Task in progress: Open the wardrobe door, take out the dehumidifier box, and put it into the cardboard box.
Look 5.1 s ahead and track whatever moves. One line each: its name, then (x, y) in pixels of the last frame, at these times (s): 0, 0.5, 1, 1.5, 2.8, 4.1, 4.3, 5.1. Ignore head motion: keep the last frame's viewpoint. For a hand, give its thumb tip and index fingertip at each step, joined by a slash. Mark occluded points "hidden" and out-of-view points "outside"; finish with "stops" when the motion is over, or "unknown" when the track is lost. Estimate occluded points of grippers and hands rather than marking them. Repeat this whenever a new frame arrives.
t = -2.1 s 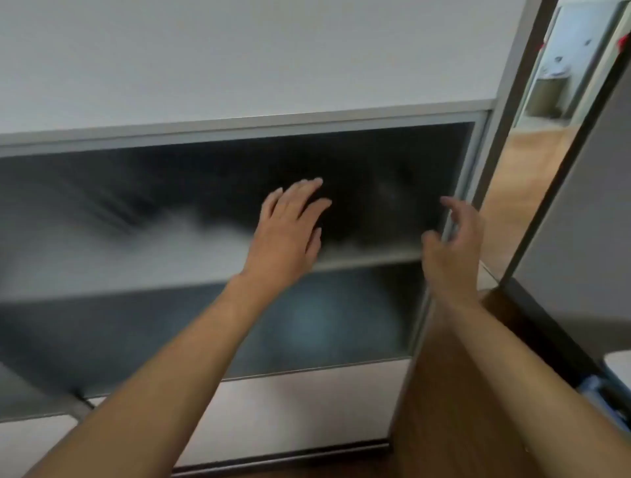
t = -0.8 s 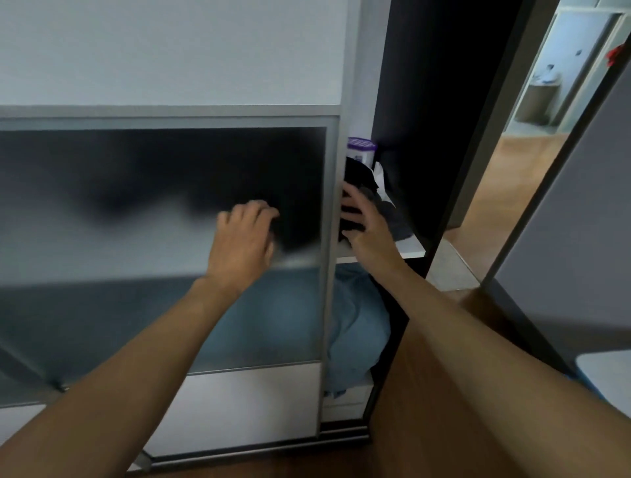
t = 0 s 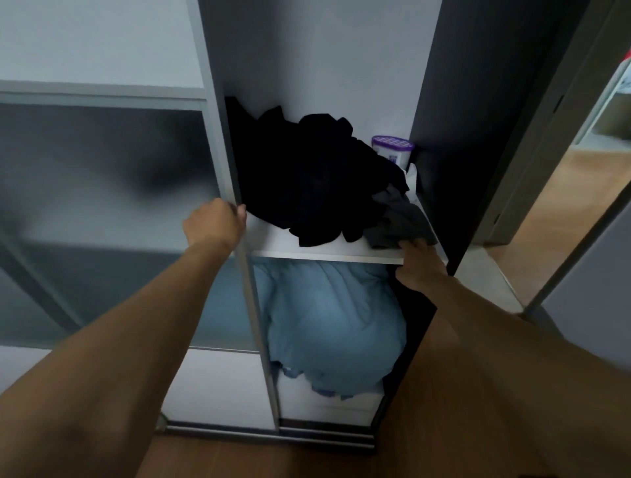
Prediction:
sliding wardrobe door with frosted glass: (123, 232) (79, 233) (113, 203) stops
dehumidifier box with purple lid: (392, 153) (392, 153) (392, 153) (392, 153) (390, 152) (298, 162) (241, 210) outside
left hand: (242, 207)/(231, 220) (189, 208)/(183, 219) (246, 196)/(252, 212) (278, 155)/(284, 168) (380, 137)/(382, 147) (278, 137)/(285, 140) (213, 190)/(219, 192) outside
right hand: (399, 272)/(402, 244) (392, 250)/(398, 243) (332, 159)/(350, 141) (328, 161)/(326, 162) (403, 150)/(399, 158) (331, 137)/(305, 149) (270, 192)/(250, 197) outside

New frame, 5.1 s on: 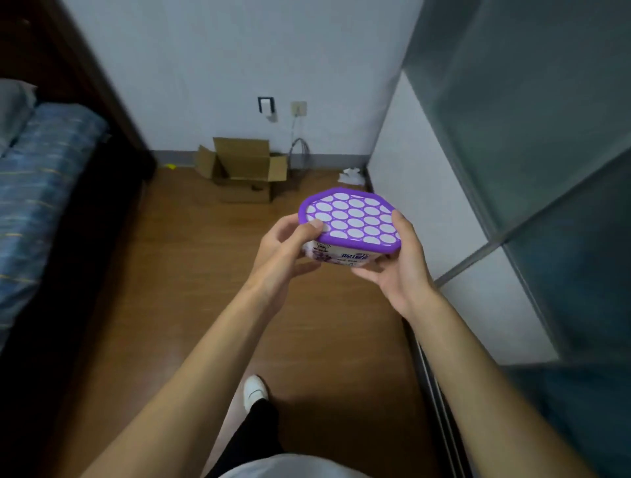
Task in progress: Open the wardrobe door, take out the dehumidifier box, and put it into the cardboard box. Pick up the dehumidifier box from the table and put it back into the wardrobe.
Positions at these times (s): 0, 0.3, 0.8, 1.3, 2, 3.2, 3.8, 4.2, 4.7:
dehumidifier box with purple lid: (349, 228) (259, 154) (254, 83) (236, 67) (233, 109) (248, 182) stops
left hand: (322, 227)/(319, 223) (233, 153)/(239, 158) (237, 86)/(239, 87) (216, 63)/(221, 71) (216, 104)/(224, 109) (243, 177)/(244, 182) (212, 111)/(213, 107) (197, 114)/(200, 115) (267, 200)/(262, 196)
right hand: (388, 213)/(372, 216) (291, 140)/(288, 159) (273, 70)/(277, 96) (252, 65)/(252, 74) (246, 104)/(244, 110) (255, 177)/(254, 181) (231, 107)/(228, 104) (215, 99)/(211, 100) (223, 151)/(225, 152)

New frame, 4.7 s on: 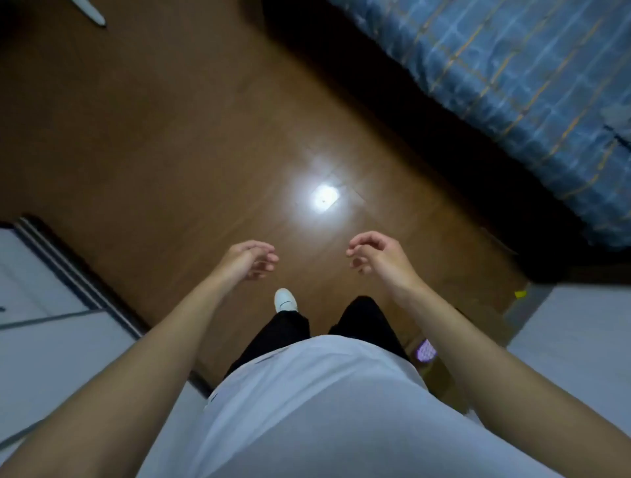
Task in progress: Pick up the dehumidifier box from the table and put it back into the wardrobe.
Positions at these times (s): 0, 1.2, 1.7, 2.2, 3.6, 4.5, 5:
left hand: (263, 253)/(273, 253) (94, 184)/(105, 183) outside outside outside outside outside
right hand: (358, 251)/(351, 250) (116, 15)/(112, 16) outside/(122, 4) outside outside outside outside

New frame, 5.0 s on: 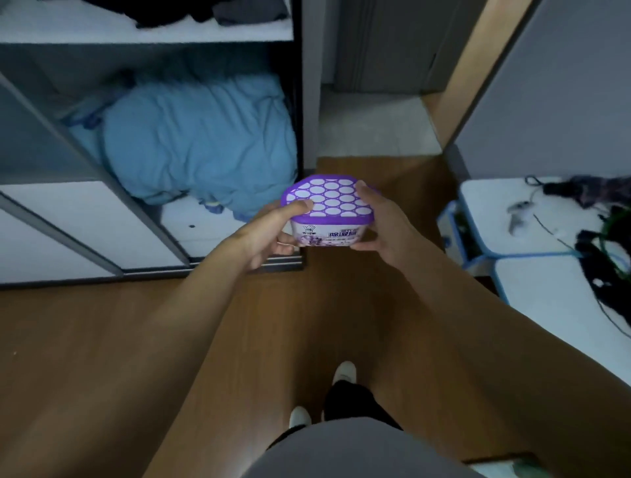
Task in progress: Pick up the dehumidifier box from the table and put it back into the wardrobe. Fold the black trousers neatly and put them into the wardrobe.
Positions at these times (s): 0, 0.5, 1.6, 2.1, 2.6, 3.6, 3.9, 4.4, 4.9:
sliding wardrobe door with frosted glass: (49, 163) (49, 163) (49, 163) (49, 163) (49, 163) (49, 163) (49, 163) (49, 163) outside
dehumidifier box with purple lid: (330, 211) (247, 39) outside outside outside outside outside stops
left hand: (314, 206)/(313, 209) (205, 11)/(223, 39) outside outside outside outside outside outside outside
right hand: (353, 184)/(352, 198) (262, 4)/(262, 30) outside outside outside outside outside outside outside

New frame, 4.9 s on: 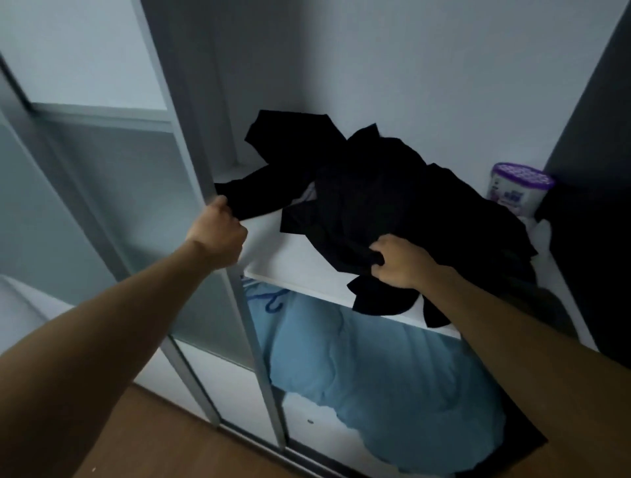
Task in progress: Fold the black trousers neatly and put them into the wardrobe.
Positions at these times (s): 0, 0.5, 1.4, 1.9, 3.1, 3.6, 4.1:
sliding wardrobe door with frosted glass: (138, 207) (122, 207) (60, 275) stops
black trousers: (286, 158) (286, 158) (281, 154) (217, 169) (204, 359) outside outside
left hand: (233, 245)/(223, 241) (211, 232)/(202, 228) (274, 147)/(274, 144) (199, 177)/(201, 176) (196, 364)/(207, 354) (121, 439)/(119, 455) outside
right hand: (372, 267)/(368, 252) (330, 222)/(327, 216) (316, 225)/(325, 221) (291, 200)/(296, 211) (276, 321)/(271, 330) (170, 399)/(162, 400) outside

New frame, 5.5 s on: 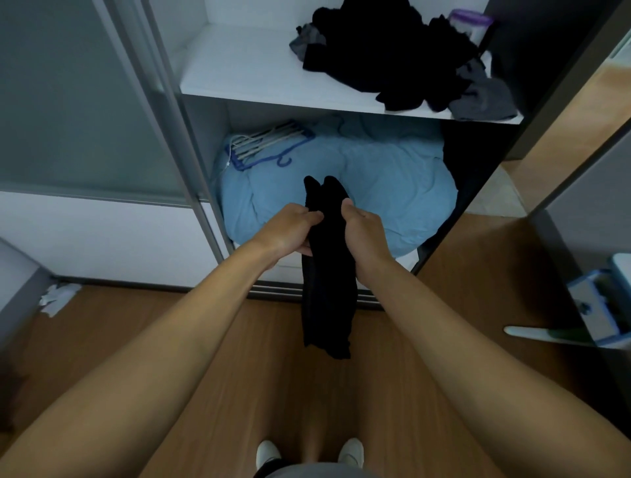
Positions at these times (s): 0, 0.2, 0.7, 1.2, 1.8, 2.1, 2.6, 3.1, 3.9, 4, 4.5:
black trousers: (328, 266) (328, 265) (332, 271) (310, 267) (312, 244) (292, 251) (267, 277) (299, 297) (337, 258) (337, 257) (340, 223)
left hand: (320, 213)/(329, 229) (332, 187)/(332, 213) (329, 218)/(320, 229) (318, 189)/(312, 202) (280, 178)/(283, 178) (255, 213)/(268, 222) (220, 199)/(252, 216) (264, 269)/(272, 268) (310, 223)/(314, 231) (305, 227)/(308, 234) (303, 190)/(309, 197)
right hand: (343, 200)/(326, 211) (334, 196)/(310, 198) (342, 253)/(338, 207) (336, 212)/(335, 210) (353, 188)/(348, 189) (335, 207)/(331, 209) (321, 245)/(319, 242) (349, 257)/(332, 267) (369, 243)/(363, 243) (369, 240)/(363, 242) (376, 193)/(366, 193)

